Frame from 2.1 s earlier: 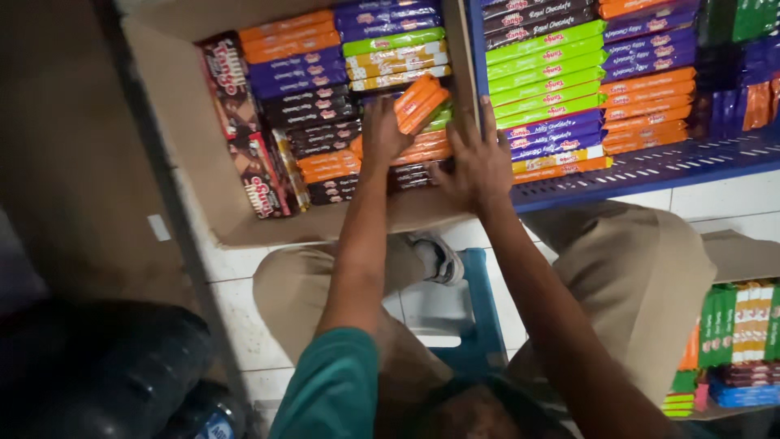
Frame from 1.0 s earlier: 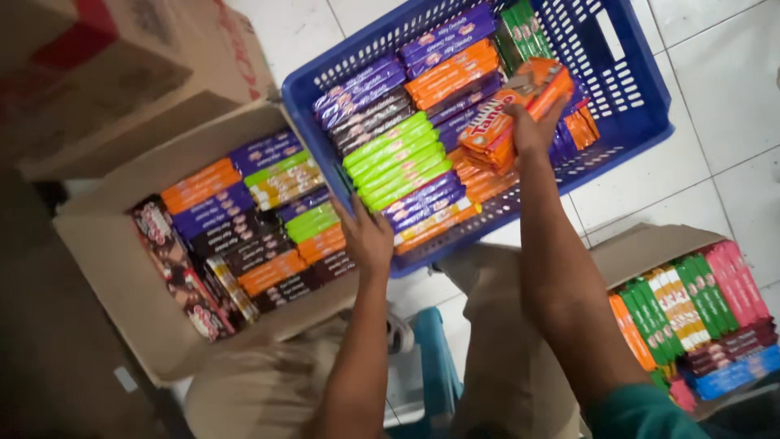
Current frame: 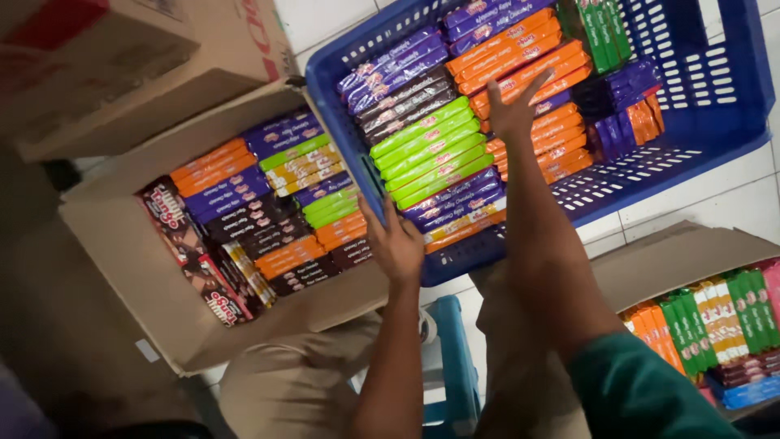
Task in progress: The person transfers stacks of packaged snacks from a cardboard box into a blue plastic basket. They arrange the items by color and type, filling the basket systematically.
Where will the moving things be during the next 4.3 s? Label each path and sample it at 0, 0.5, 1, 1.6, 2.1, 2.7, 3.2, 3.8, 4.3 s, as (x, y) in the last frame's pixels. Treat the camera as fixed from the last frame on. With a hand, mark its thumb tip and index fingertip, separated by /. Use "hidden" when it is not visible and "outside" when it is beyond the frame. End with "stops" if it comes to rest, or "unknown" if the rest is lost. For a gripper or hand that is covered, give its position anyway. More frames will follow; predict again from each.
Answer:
yellow and white wafer pack: (311, 179) (311, 179) (311, 179) (311, 179) (314, 174) (289, 183) (411, 195) (568, 122) (542, 105)
left hand: (396, 221)/(387, 193) (407, 207)/(371, 194) (325, 203)/(320, 180) (324, 184)/(324, 168) (326, 165)/(327, 165) (295, 189)/(284, 175) (417, 229)/(397, 180) (394, 178)/(383, 149) (402, 190)/(389, 159)
right hand: (489, 78)/(554, 68) (353, 187)/(342, 157) (344, 200)/(351, 159) (343, 192)/(349, 149) (342, 191)/(347, 148) (338, 196)/(343, 149) (405, 182)/(439, 128) (563, 109)/(589, 114) (533, 92)/(562, 99)

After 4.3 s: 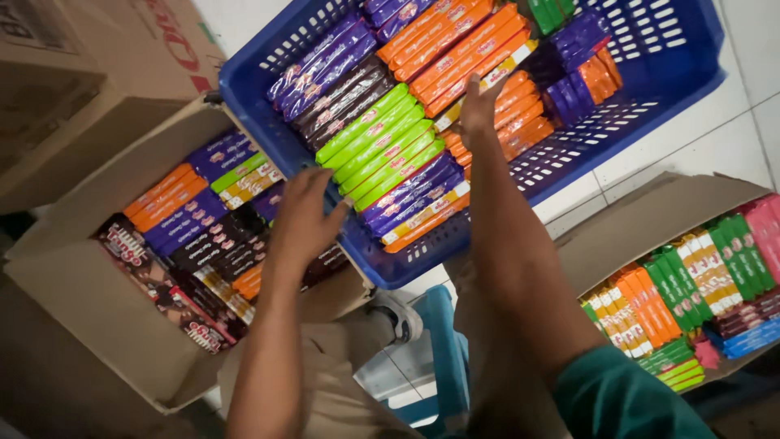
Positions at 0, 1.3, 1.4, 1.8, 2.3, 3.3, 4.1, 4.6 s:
yellow and white wafer pack: (255, 188) (255, 188) (255, 188) (255, 188) (265, 180) (271, 262) (539, 114) (495, 97)
left hand: (346, 201)/(330, 170) (279, 222)/(276, 209) (280, 213)/(273, 194) (276, 173)/(276, 171) (280, 175)/(281, 163) (291, 249)/(276, 233) (380, 219)/(365, 187) (390, 225)/(380, 195)
right hand: (475, 73)/(509, 76) (306, 225)/(289, 189) (308, 228)/(289, 199) (311, 234)/(290, 195) (298, 232)/(296, 191) (322, 173)/(315, 144) (578, 83)/(559, 79) (501, 80)/(514, 90)

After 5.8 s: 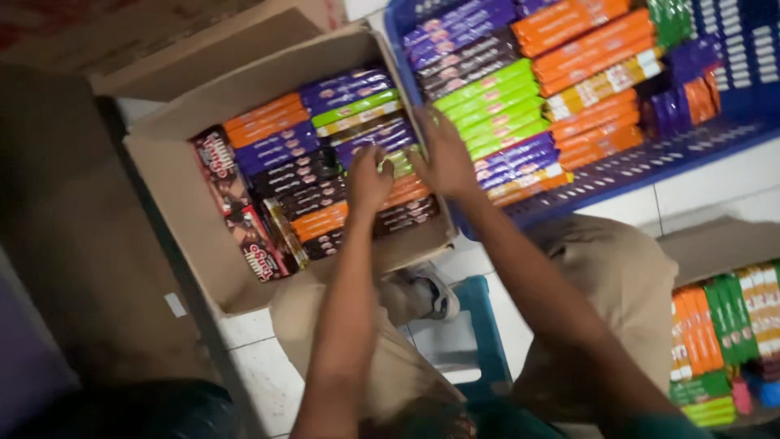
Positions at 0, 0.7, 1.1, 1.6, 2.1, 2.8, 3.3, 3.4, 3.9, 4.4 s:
yellow and white wafer pack: (360, 118) (360, 118) (361, 120) (355, 109) (532, 141) (615, 108) (597, 105) (598, 106) (615, 101) (615, 101)
left hand: (387, 164)/(384, 155) (364, 122)/(365, 120) (362, 121)/(363, 120) (354, 109)/(338, 105) (514, 155)/(505, 118) (457, 183)/(458, 158) (466, 177)/(466, 149) (462, 156)/(466, 132) (387, 143)/(382, 112) (368, 170)/(363, 152)
right hand: (407, 150)/(412, 105) (399, 177)/(403, 141) (396, 175)/(405, 138) (397, 181)/(414, 120) (485, 130)/(542, 61) (631, 83)/(642, 102) (588, 84)/(610, 107) (591, 80)/(616, 109) (469, 91)/(498, 56) (410, 160)/(408, 107)

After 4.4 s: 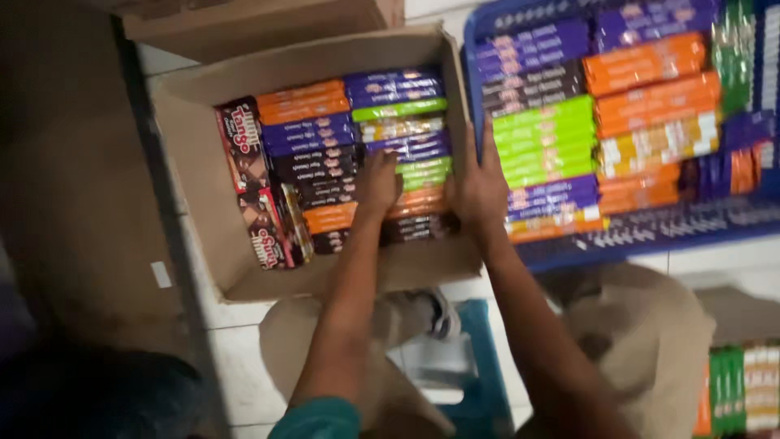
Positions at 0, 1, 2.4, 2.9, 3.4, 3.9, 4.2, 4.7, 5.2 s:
stack of purple wafer packs: (395, 87) (395, 87) (441, 139) (640, 195) (719, 194) (670, 181) (670, 179) (681, 180) (681, 180)
lime green wafer pack: (399, 110) (404, 119) hidden (414, 125) stops
left hand: (398, 175)/(396, 155) (408, 128)/(404, 109) (446, 150)/(408, 115) (625, 187)/(618, 180) (511, 194)/(497, 166) (516, 193)/(503, 168) (518, 191)/(503, 168) (490, 173)/(481, 133) (412, 160)/(412, 148)
right hand: (455, 177)/(468, 124) (441, 170)/(472, 118) (468, 150)/(461, 135) (646, 216)/(661, 140) (682, 204)/(681, 164) (634, 204)/(636, 159) (644, 204)/(640, 153) (520, 180)/(520, 153) (480, 170)/(479, 159)

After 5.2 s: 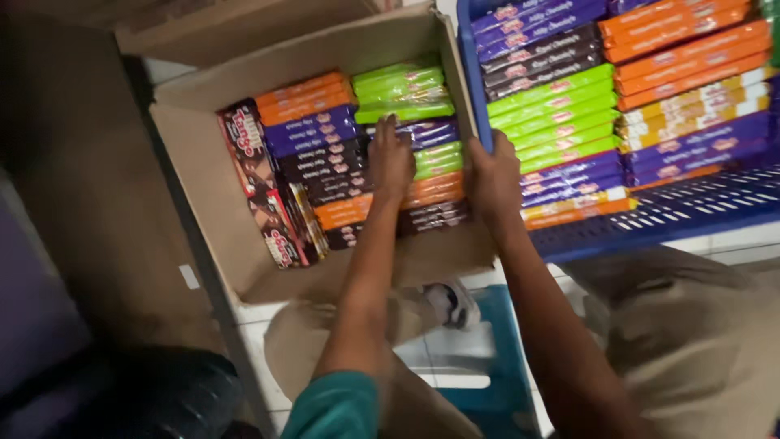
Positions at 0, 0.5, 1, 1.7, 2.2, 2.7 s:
lime green wafer pack: (403, 112) (402, 110) (427, 148) (725, 182) outside (724, 178)
left hand: (407, 150)/(406, 138) (410, 113)/(414, 108) (425, 154)/(398, 103) (551, 203)/(556, 188) (533, 217)/(526, 201) (534, 218)/(523, 203)
right hand: (472, 159)/(470, 147) (466, 158)/(466, 143) (460, 149)/(461, 118) (695, 171)/outside (721, 157)/(734, 169) (669, 145)/(708, 151)

